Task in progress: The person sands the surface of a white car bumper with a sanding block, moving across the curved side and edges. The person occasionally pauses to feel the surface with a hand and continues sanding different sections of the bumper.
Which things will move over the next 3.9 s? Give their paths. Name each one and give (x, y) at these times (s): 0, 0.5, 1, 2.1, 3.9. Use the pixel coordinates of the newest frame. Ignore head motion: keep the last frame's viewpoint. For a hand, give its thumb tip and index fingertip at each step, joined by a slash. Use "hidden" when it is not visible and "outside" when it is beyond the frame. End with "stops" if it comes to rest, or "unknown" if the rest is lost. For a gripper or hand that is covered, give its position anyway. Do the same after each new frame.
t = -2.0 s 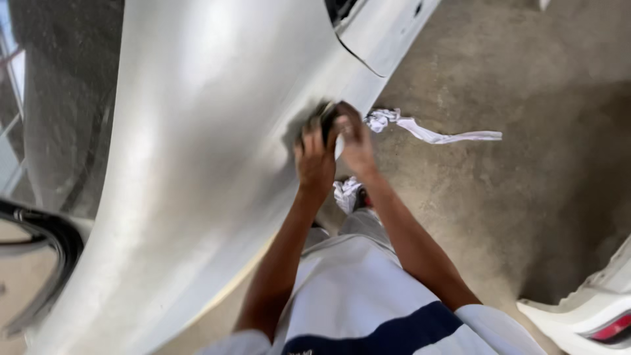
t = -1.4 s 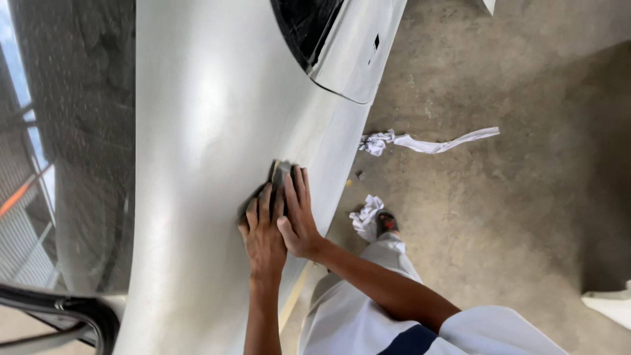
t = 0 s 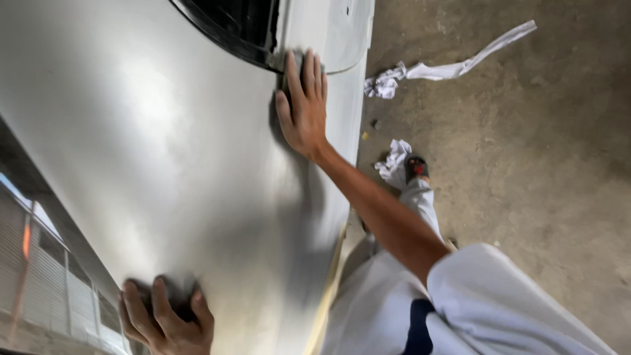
dark gray sanding block wrapped in sandpaper: (305, 78) (279, 142) (276, 212) (281, 101) (314, 86)
right hand: (277, 136)/(287, 97) (265, 166)/(267, 132) (268, 210)/(261, 182) (262, 126)/(268, 82) (302, 122)/(298, 87)

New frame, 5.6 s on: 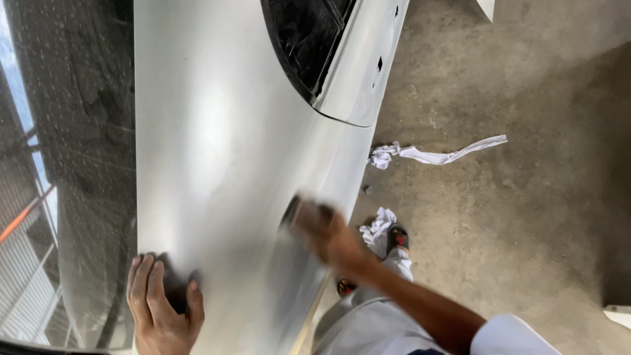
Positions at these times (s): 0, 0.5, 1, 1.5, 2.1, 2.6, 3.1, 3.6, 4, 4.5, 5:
dark gray sanding block wrapped in sandpaper: (308, 217) (301, 240) (317, 203) (325, 168) (319, 177) (300, 230) (301, 237) (312, 200) (294, 243) (317, 190) (342, 133)
right hand: (321, 207)/(310, 193) (320, 216)/(303, 200) (319, 207)/(309, 191) (324, 187)/(314, 164) (315, 188)/(320, 163) (312, 214)/(296, 195) (307, 238)/(301, 217) (313, 215)/(303, 197) (310, 230)/(298, 215) (313, 209)/(303, 193) (332, 175)/(333, 172)

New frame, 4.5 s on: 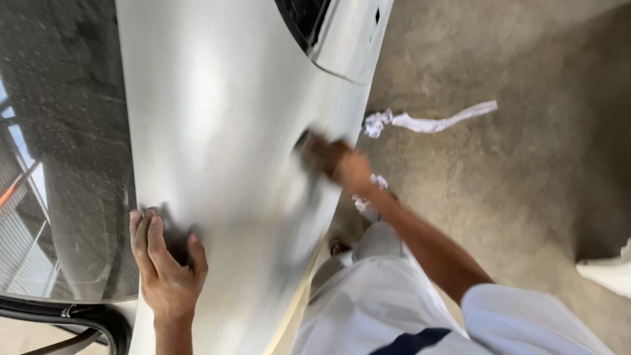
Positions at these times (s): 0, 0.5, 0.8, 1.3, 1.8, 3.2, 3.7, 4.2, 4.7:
dark gray sanding block wrapped in sandpaper: (317, 151) (341, 94) (294, 209) (284, 277) (301, 209) (318, 267) (320, 268) (321, 264) (323, 263)
left hand: (188, 229)/(150, 215) (188, 228)/(152, 213) (186, 230)/(148, 216) (182, 227)/(150, 212) (314, 224)/(257, 204) (334, 269)/(312, 229) (332, 268)/(309, 232) (335, 265)/(313, 229) (337, 267)/(313, 228)
right hand: (313, 171)/(303, 154) (331, 139)/(332, 136) (304, 206)/(289, 194) (288, 285)/(268, 267) (325, 191)/(303, 187) (327, 249)/(338, 249) (325, 259)/(339, 262) (330, 251)/(341, 253) (329, 254)/(335, 249)

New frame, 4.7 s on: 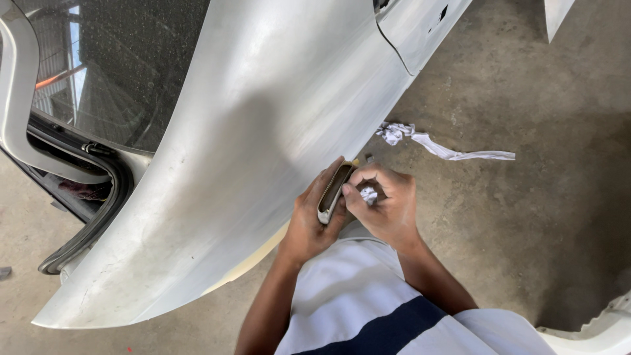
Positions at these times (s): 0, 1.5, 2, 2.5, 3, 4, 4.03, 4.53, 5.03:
dark gray sanding block wrapped in sandpaper: (335, 192) (250, 202) (203, 233) (328, 101) (288, 137) (285, 116) (300, 91) (308, 67) (333, 55)
left hand: (345, 203)/(338, 158) (284, 207)/(231, 186) (234, 227)/(197, 223) (343, 118)/(337, 107) (312, 135)/(298, 123) (304, 115)/(292, 109) (322, 95)/(312, 89) (316, 76)/(314, 70) (334, 66)/(330, 61)
right hand: (344, 185)/(352, 181) (391, 178)/(393, 178) (407, 187)/(408, 185) (456, 180)/(454, 180) (389, 83)/(397, 54) (377, 5)/outside (375, 1)/outside outside outside

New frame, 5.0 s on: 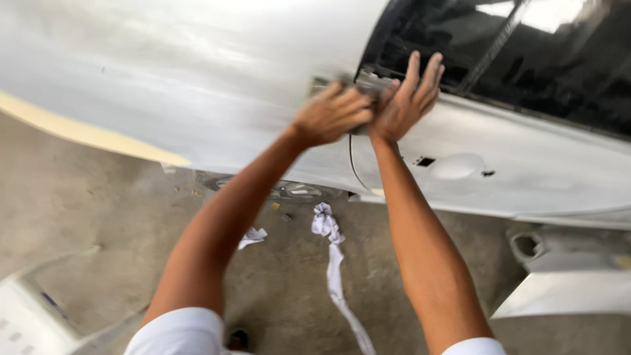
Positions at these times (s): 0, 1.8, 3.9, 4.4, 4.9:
dark gray sanding block wrapped in sandpaper: (340, 98) (47, 5) (53, 18) (48, 3) outside
left hand: (332, 104)/(334, 97) (75, 7)/outside outside outside outside
right hand: (399, 79)/(417, 53) (423, 110)/(448, 84) unknown

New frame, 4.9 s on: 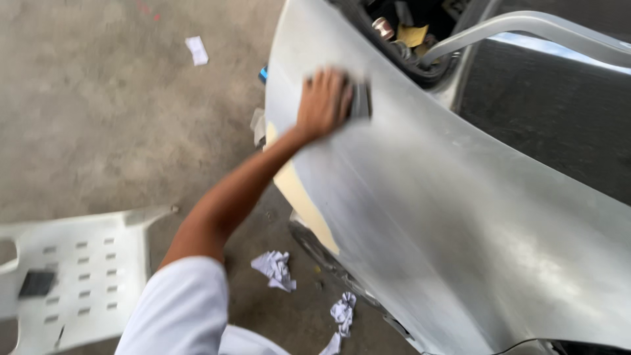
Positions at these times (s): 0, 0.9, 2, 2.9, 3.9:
dark gray sanding block wrapped in sandpaper: (348, 100) (317, 48) (338, 86) (349, 102) (313, 50)
left hand: (348, 83)/(341, 67) (323, 39)/(312, 23) (330, 43)/(313, 19) (306, 10)/outside (313, 39)/(303, 28)

